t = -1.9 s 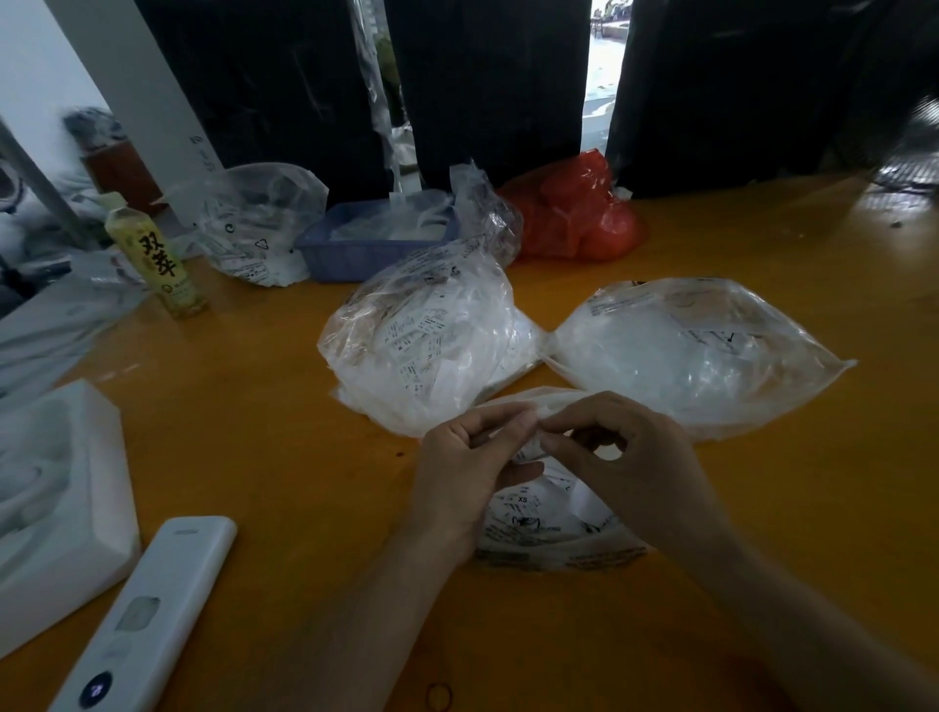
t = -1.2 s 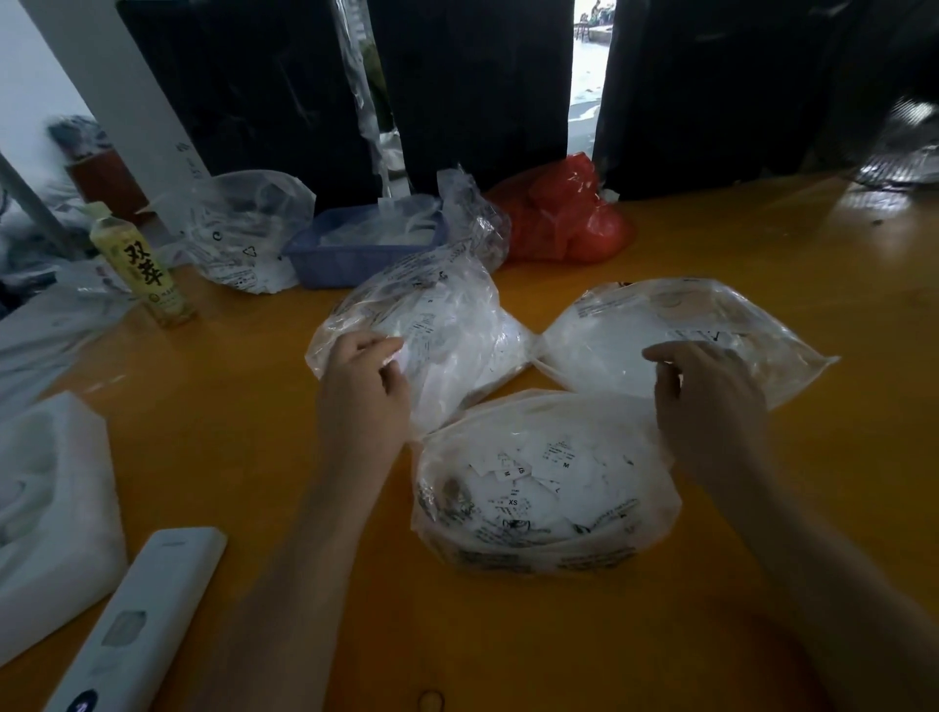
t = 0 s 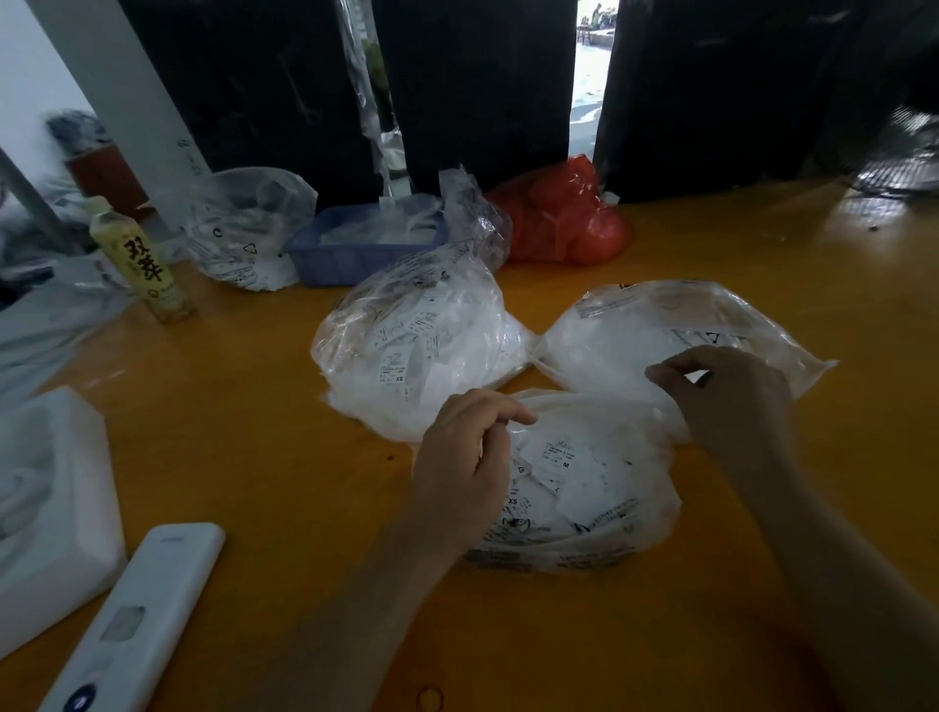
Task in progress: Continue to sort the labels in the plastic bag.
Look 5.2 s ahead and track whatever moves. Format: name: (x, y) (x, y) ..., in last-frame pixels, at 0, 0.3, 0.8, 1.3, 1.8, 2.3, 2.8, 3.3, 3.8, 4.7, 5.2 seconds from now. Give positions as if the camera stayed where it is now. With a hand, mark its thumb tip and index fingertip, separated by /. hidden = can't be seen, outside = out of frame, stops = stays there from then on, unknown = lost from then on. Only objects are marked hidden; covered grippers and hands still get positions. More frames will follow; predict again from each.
small clear plastic pouch: hidden (644, 373) (537, 415) (507, 413) (513, 405) (512, 412) (514, 414) (523, 423) (525, 418) (527, 437) (389, 348)
white printed label: hidden hidden hidden hidden hidden hidden (575, 398) (597, 377) (569, 393) (530, 439) (389, 348)
left hand: (490, 413)/(526, 412) (509, 405)/(530, 391) (513, 398)/(532, 392) (504, 399)/(516, 393) (506, 414)/(503, 401) (506, 405)/(509, 399) (507, 409)/(516, 399) (522, 414)/(533, 405) (521, 411)/(529, 402) (528, 411)/(529, 398) (389, 364)/(390, 333)
right hand: (651, 361)/(662, 368) (665, 340)/(652, 363) (567, 406)/(575, 412) (694, 356)/(701, 347) (554, 464)/(553, 447) (554, 446)/(551, 442) (583, 410)/(585, 359) (596, 388)/(595, 382) (585, 397)/(583, 404) (549, 432)/(542, 416) (631, 372)/(626, 362)

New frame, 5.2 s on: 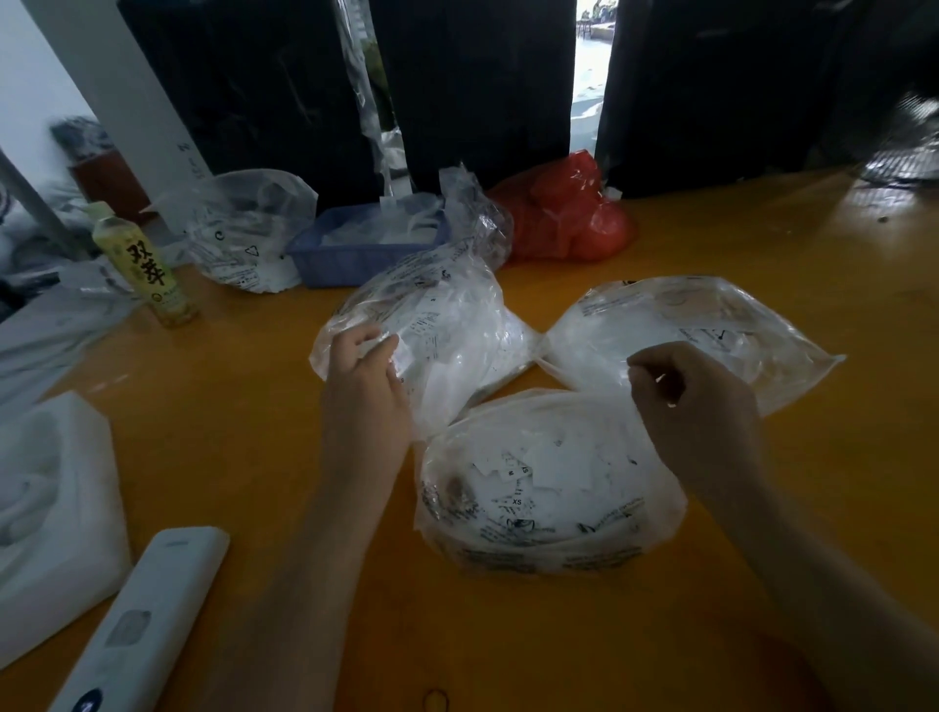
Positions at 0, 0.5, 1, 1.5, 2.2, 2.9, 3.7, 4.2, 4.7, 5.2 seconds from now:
small clear plastic pouch: hidden hidden (551, 396) (533, 411) (509, 407) (521, 411) (539, 422) (546, 431) (537, 446) (424, 342)
white printed label: hidden hidden hidden hidden hidden (598, 370) (582, 383) (563, 418) (537, 449) (424, 342)
left hand: (390, 365)/(391, 334) (401, 378)/(422, 343) (564, 409)/(560, 388) (531, 396)/(529, 393) (506, 393)/(508, 395) (509, 399)/(525, 395) (539, 414)/(542, 398) (534, 420)/(542, 404) (535, 411)/(540, 399) (408, 360)/(419, 337)
right hand: (635, 370)/(630, 360) (682, 378)/(677, 375) (585, 397)/(560, 409) (551, 421)/(549, 412) (547, 457)/(545, 444) (601, 388)/(600, 382) (609, 376)/(596, 367) (588, 402)/(565, 387) (551, 433)/(546, 425) (626, 373)/(624, 368)

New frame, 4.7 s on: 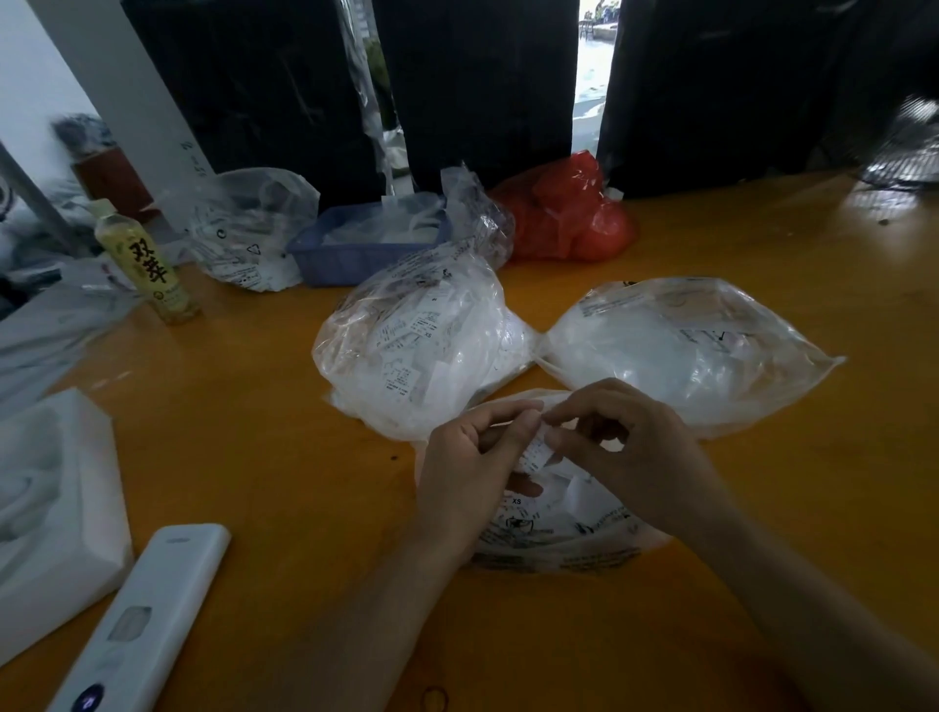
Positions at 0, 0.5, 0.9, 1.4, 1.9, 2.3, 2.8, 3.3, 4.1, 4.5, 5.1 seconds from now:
small clear plastic pouch: (537, 445) (424, 341) hidden hidden hidden hidden hidden hidden hidden hidden hidden
white printed label: (537, 448) (424, 341) hidden hidden hidden hidden hidden hidden hidden hidden hidden
small clear plastic pouch: hidden hidden hidden (635, 371) (557, 424) (546, 428) (521, 412) (521, 412) (535, 420) (540, 432) (545, 436)
white printed label: hidden hidden hidden hidden hidden hidden hidden (575, 411) (575, 391) (569, 418) (560, 427)
left hand: (535, 410)/(540, 399) (409, 359)/(420, 336) (420, 386)/(439, 353) (476, 389)/(497, 370) (553, 410)/(557, 399) (535, 409)/(535, 412) (516, 408)/(520, 397) (510, 405)/(520, 396) (528, 409)/(536, 404) (537, 414)/(536, 402) (538, 417)/(539, 403)
right hand: (551, 432)/(546, 424) (626, 373)/(624, 368) (683, 400)/(669, 369) (648, 351)/(639, 360) (559, 433)/(548, 458) (564, 420)/(559, 438) (561, 449)/(552, 437) (580, 414)/(590, 415) (590, 395)/(590, 417) (576, 420)/(593, 440) (575, 413)/(571, 384)

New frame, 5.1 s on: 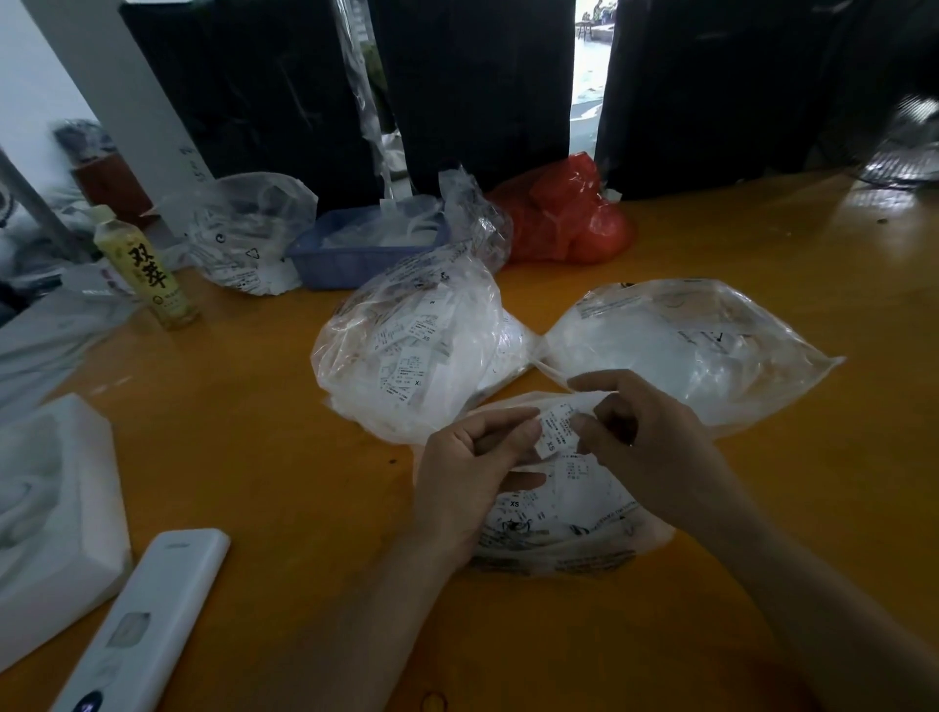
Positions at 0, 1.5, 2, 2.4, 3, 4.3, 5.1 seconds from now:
white printed label: (556, 432) hidden hidden (431, 351) stops
small clear plastic pouch: hidden hidden hidden (554, 414) (532, 426) (536, 426) (545, 440)
white printed label: hidden (580, 460) (580, 460) (580, 460) (580, 460) (595, 396) (579, 424)
left hand: (536, 421)/(537, 406) (419, 381)/(426, 362) (459, 386)/(473, 365) (539, 415)/(559, 410) (524, 419)/(521, 406) (531, 411)/(540, 401) (544, 426)/(549, 411)
right hand: (573, 415)/(569, 387) (670, 395)/(661, 359) (667, 336)/(656, 332) (570, 400)/(553, 430) (570, 419)/(574, 429) (593, 393)/(585, 375) (571, 421)/(554, 381)

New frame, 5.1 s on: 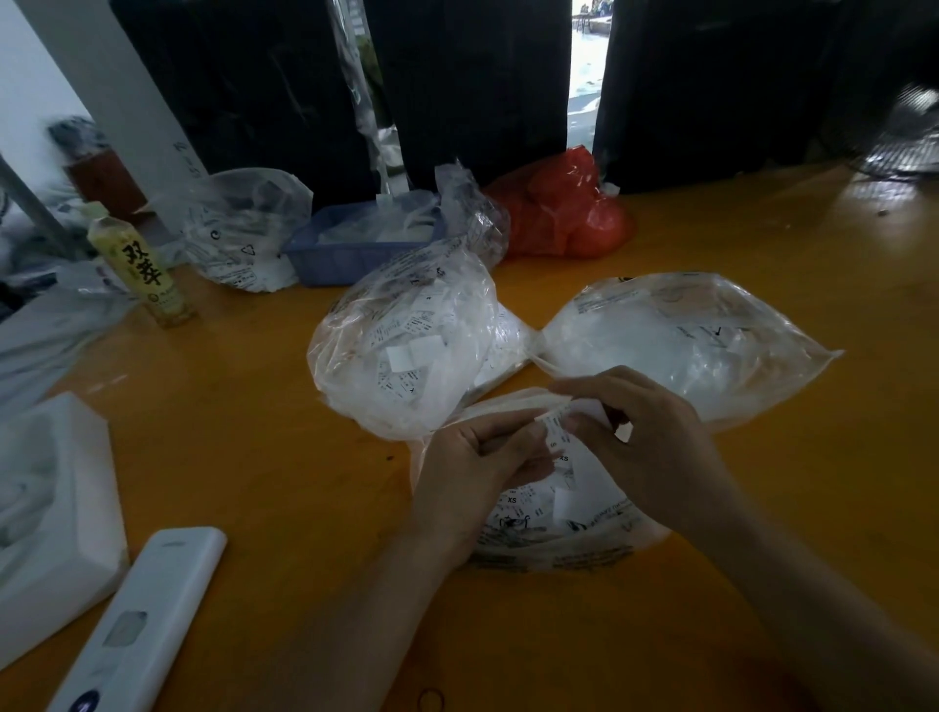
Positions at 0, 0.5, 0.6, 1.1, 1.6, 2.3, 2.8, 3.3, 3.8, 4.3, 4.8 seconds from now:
small clear plastic pouch: (541, 436) (535, 439) (531, 437) (407, 339) hidden hidden hidden hidden hidden hidden hidden
white printed label: (575, 420) (538, 439) (532, 437) (408, 339) hidden hidden hidden hidden hidden hidden hidden
small clear plastic pouch: hidden hidden hidden hidden hidden (541, 410) (543, 418) (515, 418) (523, 417) (529, 419) (538, 428)
white printed label: hidden hidden hidden hidden hidden hidden hidden hidden (579, 394) (608, 376) (573, 389)
left hand: (540, 422)/(546, 407) (532, 415)/(535, 402) (528, 410)/(532, 398) (393, 358)/(400, 330) (420, 380)/(432, 347) (523, 388)/(541, 389) (530, 393)/(538, 394) (524, 420)/(515, 390) (522, 416)/(520, 405) (525, 415)/(527, 401) (538, 423)/(541, 404)
right hand: (568, 417)/(551, 377) (549, 423)/(539, 409) (545, 430)/(538, 408) (635, 365)/(624, 345) (678, 378)/(661, 378) (566, 400)/(549, 430) (561, 404)/(568, 426) (574, 473)/(571, 439) (591, 386)/(602, 391) (620, 369)/(617, 379) (590, 391)/(581, 366)

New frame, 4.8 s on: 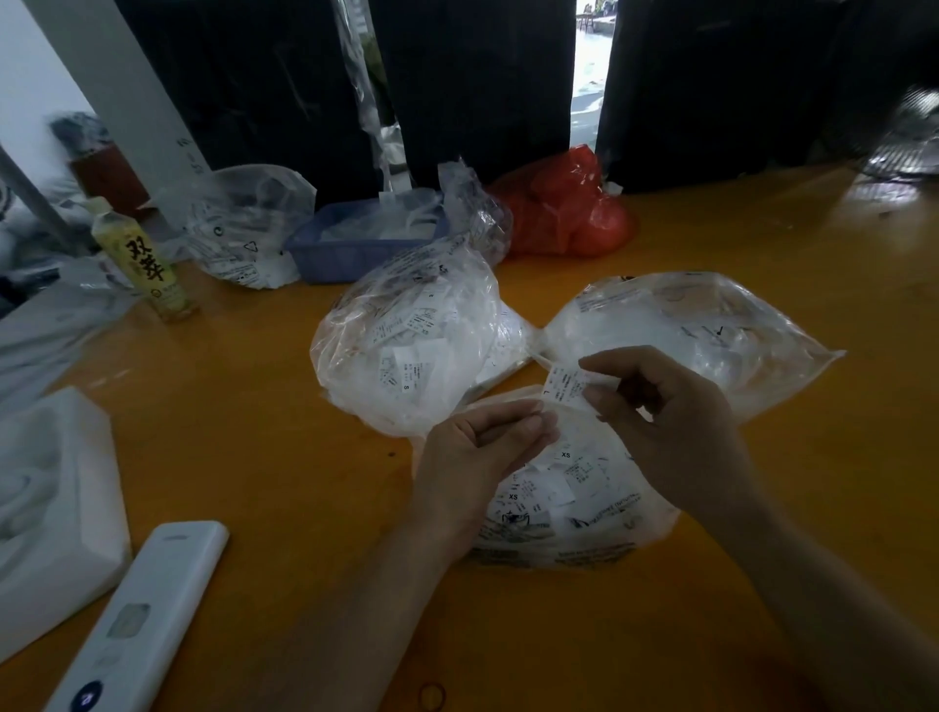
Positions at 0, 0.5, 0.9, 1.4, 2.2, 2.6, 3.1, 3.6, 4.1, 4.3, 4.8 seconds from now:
small clear plastic pouch: (540, 424) (538, 424) (544, 432) (551, 431) (405, 341) hidden hidden hidden hidden hidden hidden
white printed label: (575, 386) (581, 393) (564, 416) (555, 428) (406, 341) hidden hidden hidden hidden hidden hidden
small clear plastic pouch: hidden hidden hidden hidden hidden hidden (599, 372) (546, 407) (516, 400) (514, 403) (508, 402)
left hand: (540, 419)/(543, 400) (541, 413)/(537, 393) (543, 418)/(541, 405) (543, 421)/(538, 403) (384, 357)/(395, 331) (410, 382)/(433, 348) (537, 399)/(531, 356) (532, 406)/(542, 406) (516, 410)/(515, 394) (509, 397)/(516, 390) (499, 394)/(508, 382)
right hand: (592, 389)/(583, 363) (599, 394)/(587, 380) (590, 408)/(567, 397) (577, 406)/(583, 396) (659, 352)/(650, 337) (669, 388)/(658, 376) (607, 370)/(595, 382) (564, 403)/(563, 407) (552, 452)/(548, 419) (557, 441)/(548, 427) (562, 436)/(561, 430)

